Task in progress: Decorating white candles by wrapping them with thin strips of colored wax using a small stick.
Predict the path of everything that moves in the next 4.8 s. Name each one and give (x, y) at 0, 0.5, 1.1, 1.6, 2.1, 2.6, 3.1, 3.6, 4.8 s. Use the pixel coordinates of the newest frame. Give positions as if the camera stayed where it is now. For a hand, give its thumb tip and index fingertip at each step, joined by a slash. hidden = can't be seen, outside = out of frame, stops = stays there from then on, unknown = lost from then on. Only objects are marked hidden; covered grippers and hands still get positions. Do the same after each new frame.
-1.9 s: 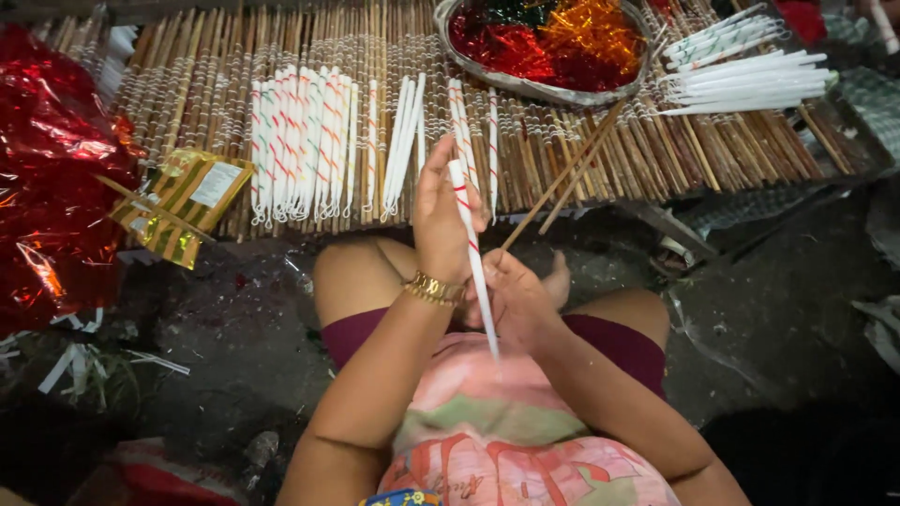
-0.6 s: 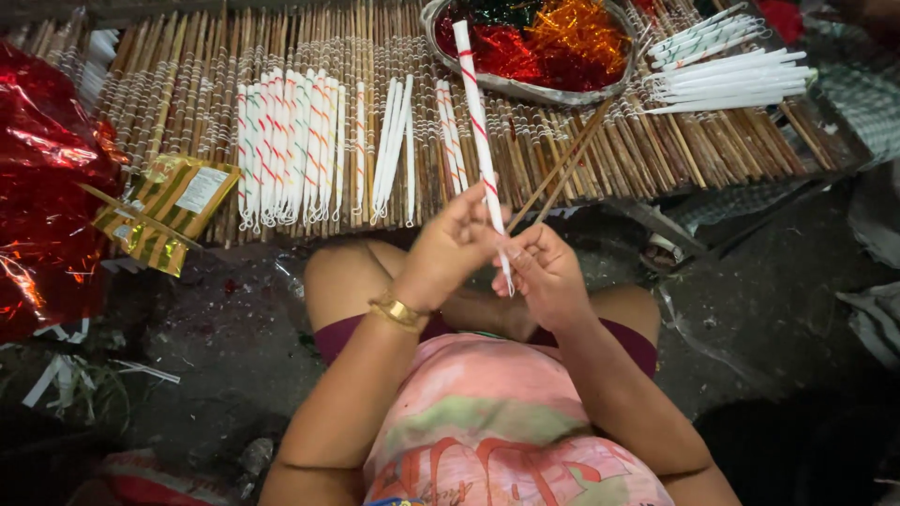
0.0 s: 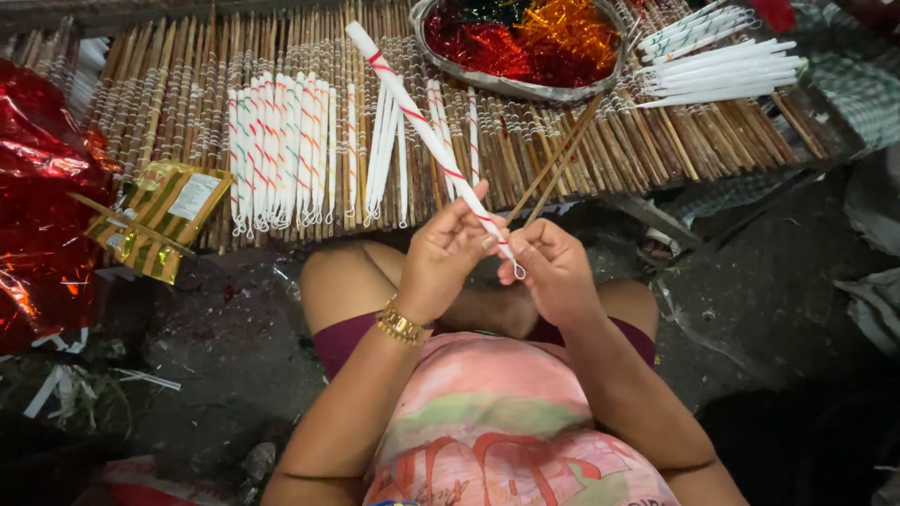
white candle with red spiral: (432, 143) (404, 163) (380, 189) (379, 184) (383, 221) (429, 140) (439, 148) stops
white candle with red trim: hidden hidden hidden hidden hidden (387, 145) (397, 121) (408, 200) (513, 284)
thin red strip: hidden hidden hidden hidden hidden hidden hidden (525, 228) (525, 253)
left hand: (490, 239)/(483, 186) (500, 251)/(464, 181) (497, 253)/(435, 177) (498, 261)/(436, 177) (501, 271)/(502, 231) (450, 194)/(434, 162) (384, 148)/(381, 148) (422, 195)/(426, 157) (519, 266)/(523, 233)
right hand: (520, 243)/(516, 245) (514, 241)/(519, 247) (512, 261)/(517, 261) (509, 268)/(522, 273) (518, 260)/(532, 262) (606, 216)/(605, 224) (564, 226)/(573, 241) (541, 235)/(529, 232) (536, 250)/(540, 250)

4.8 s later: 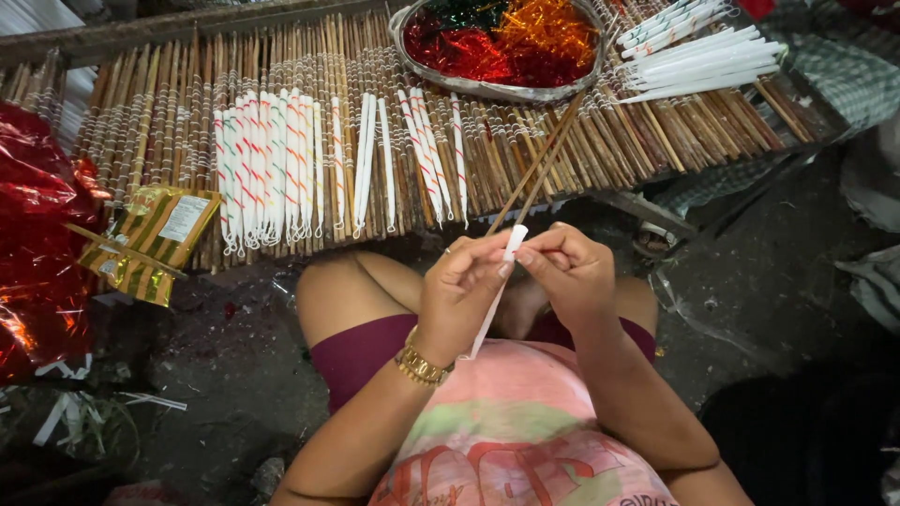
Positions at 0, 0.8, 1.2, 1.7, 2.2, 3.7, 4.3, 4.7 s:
white candle with red trim: (496, 288) (511, 270) (490, 295) (486, 300) (483, 305) (458, 166) (426, 142) (408, 169)
thin red strip: (512, 256) (513, 254) (513, 253) (527, 246) (519, 245) (456, 151) (424, 136) (411, 172)
left hand: (505, 269)/(507, 236) (516, 283)/(521, 252) (498, 262)/(510, 229) (508, 268)/(514, 228) (500, 258)/(515, 229) (475, 236)/(468, 194) (483, 248)/(469, 188) (494, 263)/(476, 200)
right hand: (523, 252)/(526, 252) (515, 271)/(529, 270) (530, 260)/(533, 262) (542, 254)/(541, 258) (534, 251)/(533, 253) (499, 250)/(498, 253) (502, 250)/(500, 252) (510, 248)/(520, 256)

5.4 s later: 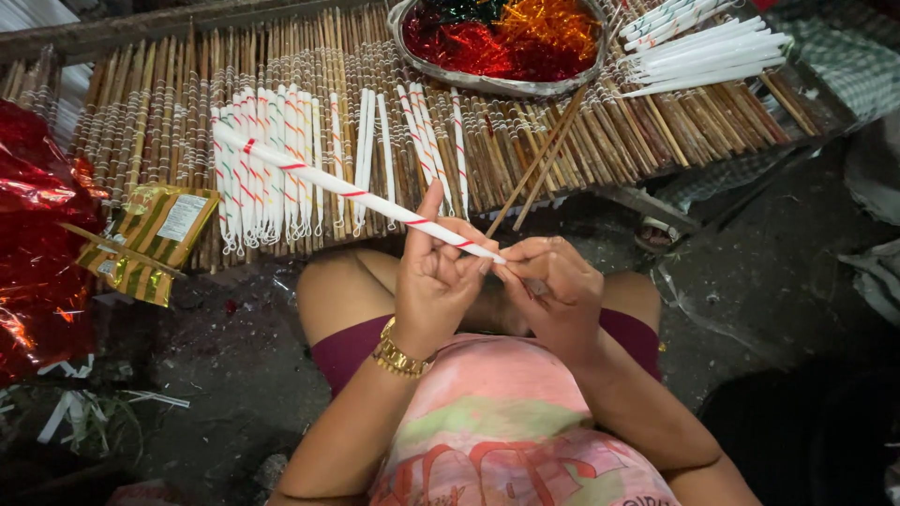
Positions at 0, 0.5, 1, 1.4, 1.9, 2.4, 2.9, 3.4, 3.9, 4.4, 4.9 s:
white candle with red trim: (357, 194) (365, 198) (352, 235) (396, 144) (401, 162) (401, 162) hidden hidden hidden hidden hidden
few plain white candles: (373, 155) (373, 155) (373, 155) (373, 155) (373, 155) (375, 138) (400, 137) (395, 141) (393, 138) (383, 138) (376, 156)
thin red strip: (354, 194) (369, 201) (355, 235) (396, 144) hidden hidden hidden hidden hidden hidden hidden
left hand: (488, 262)/(433, 186) (487, 268)/(463, 201) (492, 269)/(493, 238) (419, 196)/(401, 166) (393, 169)/(381, 160) (391, 166)/(375, 146) (387, 159)/(379, 161) (404, 169)/(382, 148) (399, 166)/(386, 147) (404, 167)/(385, 146) (412, 166)/(401, 164)
right hand: (499, 267)/(516, 269) (509, 263)/(520, 266) (502, 263)/(514, 268) (653, 213)/(635, 232) (578, 269)/(585, 263) (576, 272)/(579, 266) (597, 250)/(593, 243) (576, 268)/(572, 256) (570, 273)/(567, 261) (565, 273)/(563, 263) (561, 274)/(560, 265)

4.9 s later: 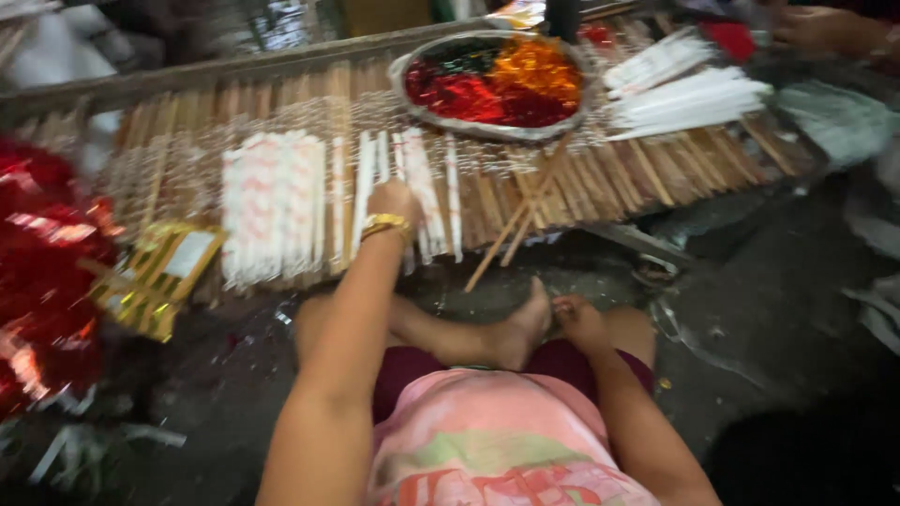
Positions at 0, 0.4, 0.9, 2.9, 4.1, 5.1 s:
few red-striped white candles: (430, 191) (428, 175) (423, 178) (652, 89) (639, 75) (639, 75)
few plain white candles: (373, 186) (373, 186) (373, 186) (373, 186) (370, 171) (676, 124)
left hand: (409, 202)/(399, 200) (463, 203)/(417, 177) (428, 191)/(401, 177) (336, 282)/(325, 257) (363, 204)/(348, 191) (381, 217)/(397, 202)
right hand: (556, 307)/(555, 298) (550, 310)/(550, 303) (548, 310)/(545, 301) (674, 109)/(645, 83) (472, 267)/(460, 238) (695, 104)/(719, 95)

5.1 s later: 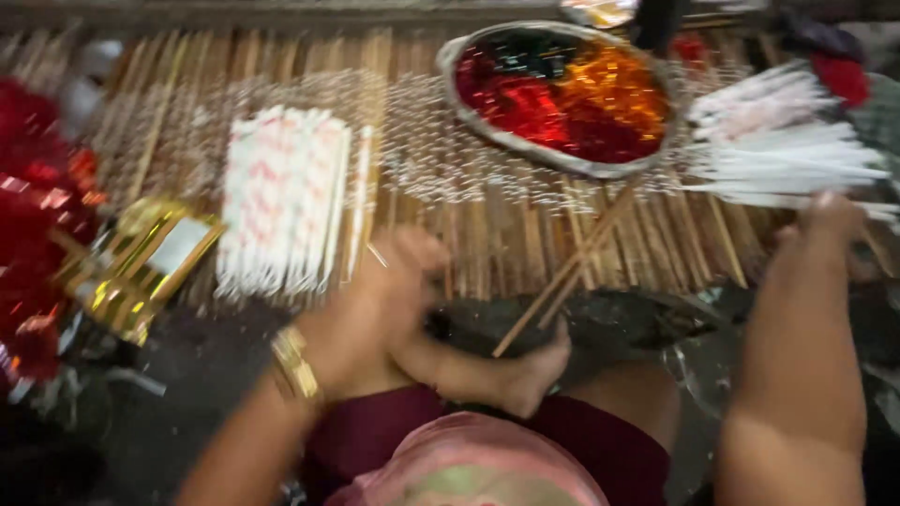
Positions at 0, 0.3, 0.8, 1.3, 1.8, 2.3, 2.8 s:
few plain white candles: (802, 200) (794, 216) stops
large bunch of striped candles: (281, 200) (281, 200) (281, 200) (295, 205) (284, 203) (281, 181) (214, 86)
thin wooden stick: (585, 256) (585, 256) (585, 256) (585, 256) (598, 289) (633, 250) (625, 259)
left hand: (413, 273)/(435, 256) (236, 247)/(282, 214) (262, 251)/(324, 238) (273, 240)/(319, 234) (283, 241)/(316, 243) (290, 223)/(312, 223) (233, 62)/(187, 28)
right hand: (809, 155)/(842, 147) (778, 304)/(831, 291) (562, 327)/(552, 315) (555, 326)/(560, 312) (561, 365)/(563, 344) (563, 365)/(569, 345) (575, 362)/(573, 334)

